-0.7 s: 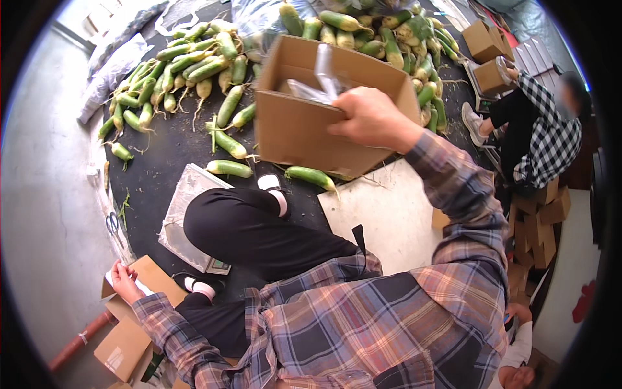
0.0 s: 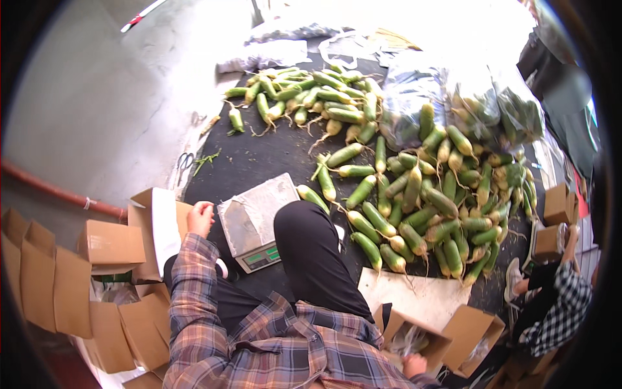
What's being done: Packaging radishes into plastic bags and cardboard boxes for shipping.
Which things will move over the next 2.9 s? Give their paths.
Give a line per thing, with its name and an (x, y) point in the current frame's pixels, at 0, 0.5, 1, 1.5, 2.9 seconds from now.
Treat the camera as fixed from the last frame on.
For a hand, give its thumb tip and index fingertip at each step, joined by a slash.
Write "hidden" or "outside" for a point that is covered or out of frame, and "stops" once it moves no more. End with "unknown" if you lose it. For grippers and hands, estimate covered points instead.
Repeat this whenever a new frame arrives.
left hand: (209, 207)/(211, 205) (228, 205)/(228, 203) (191, 231)/(191, 227) (107, 292)/(99, 289) unknown
right hand: (405, 360)/(407, 362) (423, 309)/(424, 303) (380, 231)/(376, 223) (301, 212)/(297, 208) (25, 256)/(26, 250)

